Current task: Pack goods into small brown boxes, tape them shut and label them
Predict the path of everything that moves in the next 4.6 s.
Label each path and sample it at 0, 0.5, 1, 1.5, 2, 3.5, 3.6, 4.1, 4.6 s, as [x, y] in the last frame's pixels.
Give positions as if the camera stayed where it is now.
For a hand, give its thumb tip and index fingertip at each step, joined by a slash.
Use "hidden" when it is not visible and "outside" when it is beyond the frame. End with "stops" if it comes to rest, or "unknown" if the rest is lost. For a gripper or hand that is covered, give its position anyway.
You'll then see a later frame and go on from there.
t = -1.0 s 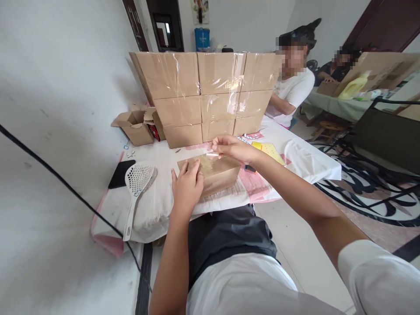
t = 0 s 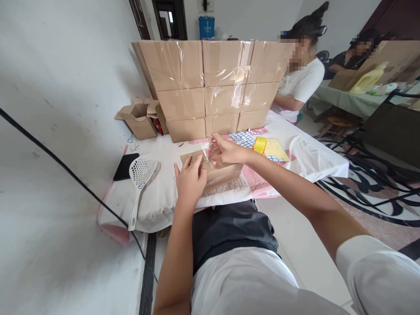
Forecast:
left hand: [201, 168]/[204, 155] [203, 168]/[202, 151] [204, 168]/[200, 148] [204, 168]/[199, 148] [203, 168]/[200, 149] [210, 166]/[197, 148] stops

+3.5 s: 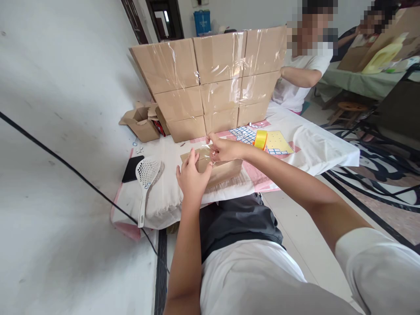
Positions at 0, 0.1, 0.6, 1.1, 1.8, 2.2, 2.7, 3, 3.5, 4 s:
small plain brown box: [213, 168] [213, 168] [213, 169] [213, 168] [212, 169] [209, 169] [207, 165] [207, 161] [206, 160] [208, 156]
strip of clear tape: [207, 153] [207, 153] [205, 152] [207, 154] [206, 155] [204, 154] [207, 153] [208, 152] [218, 145] [213, 143]
left hand: [209, 163]/[195, 146] [210, 163]/[195, 146] [210, 164]/[196, 147] [209, 164]/[195, 148] [209, 164]/[200, 150] [209, 163]/[197, 148] [213, 172]/[209, 156] [216, 170]/[215, 156] [215, 169]/[220, 150] [216, 164]/[218, 144]
right hand: [214, 161]/[208, 147] [214, 161]/[208, 147] [212, 161]/[208, 146] [215, 157]/[207, 141] [211, 148]/[205, 139] [203, 153]/[205, 145] [203, 144]/[210, 148] [205, 143]/[210, 146] [223, 139]/[220, 144] [255, 123]/[254, 125]

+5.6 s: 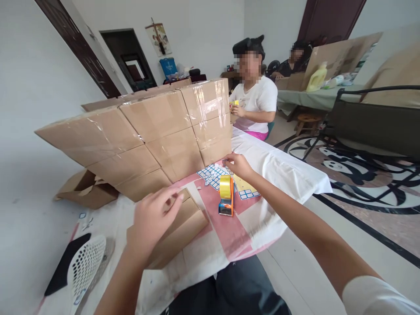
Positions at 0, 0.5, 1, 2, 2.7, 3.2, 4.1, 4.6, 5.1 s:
small plain brown box: [175, 226] [175, 226] [175, 226] [158, 236] [157, 235] [160, 235] [163, 237] [160, 237] [164, 235]
small blue-edged white label: [225, 162] [179, 174] [159, 203] [200, 219] [184, 224] [190, 224] [195, 224] stops
left hand: [180, 195]/[181, 193] [178, 171]/[178, 174] [157, 202]/[158, 205] [146, 223]/[149, 215] [144, 221]/[147, 214] [149, 220]/[151, 212] [157, 218]/[157, 212] stops
right hand: [224, 163]/[223, 166] [219, 179]/[215, 176] [214, 166]/[216, 161] [198, 219]/[207, 226] [181, 221]/[192, 231] [188, 221]/[196, 228] [192, 219]/[198, 226] [192, 221]/[197, 227] [190, 220]/[199, 223]

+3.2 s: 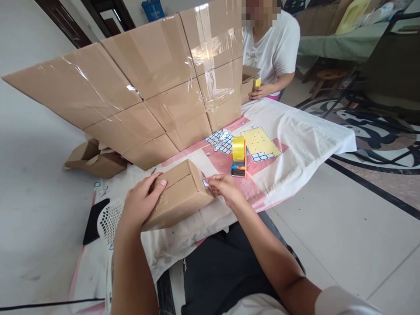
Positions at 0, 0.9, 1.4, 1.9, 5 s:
small plain brown box: [176, 194] [178, 196] [176, 197] [179, 195] [329, 128]
right hand: [204, 180]/[212, 187] [206, 180]/[213, 186] [206, 182]/[212, 187] [205, 181]/[213, 184] [329, 147]/[411, 121]

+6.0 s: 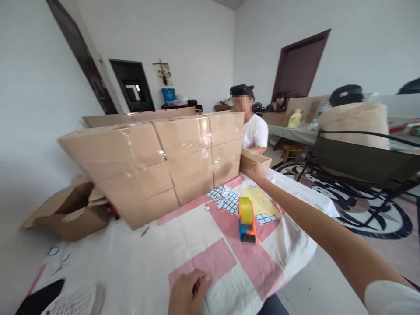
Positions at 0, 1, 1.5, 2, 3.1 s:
small brown box with torn, taped flaps: [69, 213] [71, 203] [73, 203] [38, 207] [239, 305]
red snack packet: hidden hidden hidden [95, 202] [347, 270]
left hand: [206, 274]/[207, 282] [80, 218]/[81, 209] [104, 205]/[95, 210] [63, 223]/[58, 225] outside
right hand: [247, 169]/[249, 165] [102, 210]/[110, 203] unknown

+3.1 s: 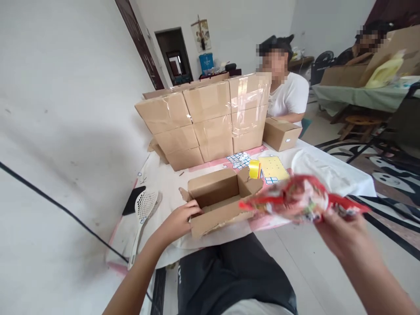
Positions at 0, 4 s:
small brown box with torn, taped flaps: [220, 201] [219, 171]
red snack packet: [303, 201] [218, 184]
right hand: [314, 205]/[310, 198] [223, 188]/[221, 188]

